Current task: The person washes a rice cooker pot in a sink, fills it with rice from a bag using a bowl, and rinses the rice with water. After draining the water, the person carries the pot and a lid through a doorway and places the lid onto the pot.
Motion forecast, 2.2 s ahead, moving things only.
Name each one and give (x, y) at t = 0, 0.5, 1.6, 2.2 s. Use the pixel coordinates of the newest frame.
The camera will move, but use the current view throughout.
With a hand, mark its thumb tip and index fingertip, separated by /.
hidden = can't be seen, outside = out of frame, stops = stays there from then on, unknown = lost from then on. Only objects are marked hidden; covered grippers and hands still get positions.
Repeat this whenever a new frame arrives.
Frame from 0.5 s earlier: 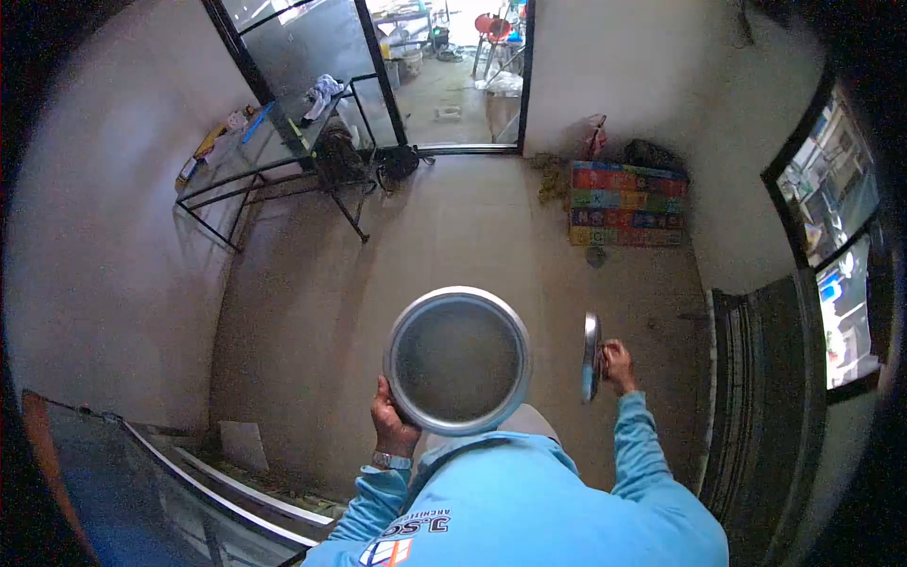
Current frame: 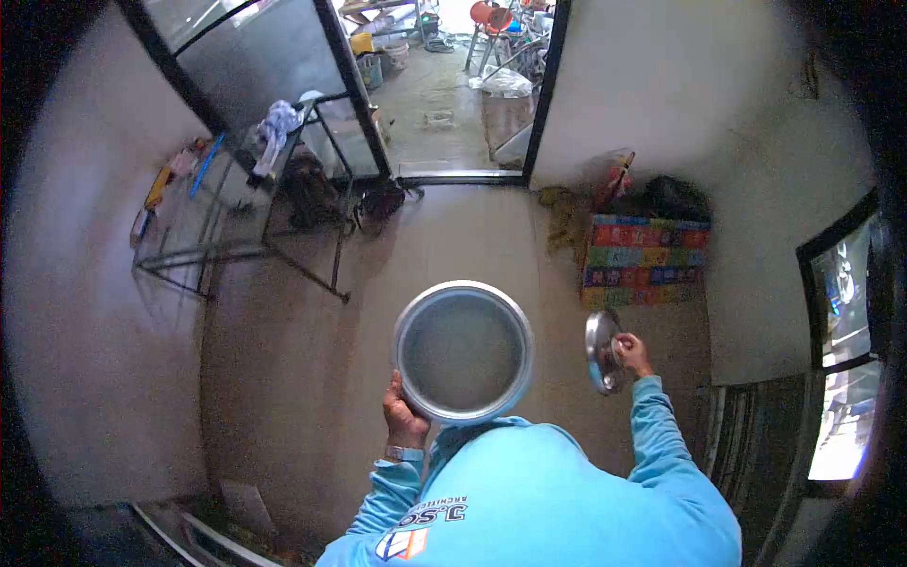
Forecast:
metal rice cooker pot: (463, 352) (462, 142) (405, 53) (423, 50)
shiny metal pot lid: (604, 352) (618, 292) (495, 72) (481, 46)
left hand: (391, 372)/(410, 359) (409, 149)/(422, 148) (380, 54)/(386, 59) (400, 52)/(405, 54)
right hand: (615, 344)/(615, 337) (625, 278)/(627, 280) (501, 66)/(503, 67) (484, 41)/(488, 41)

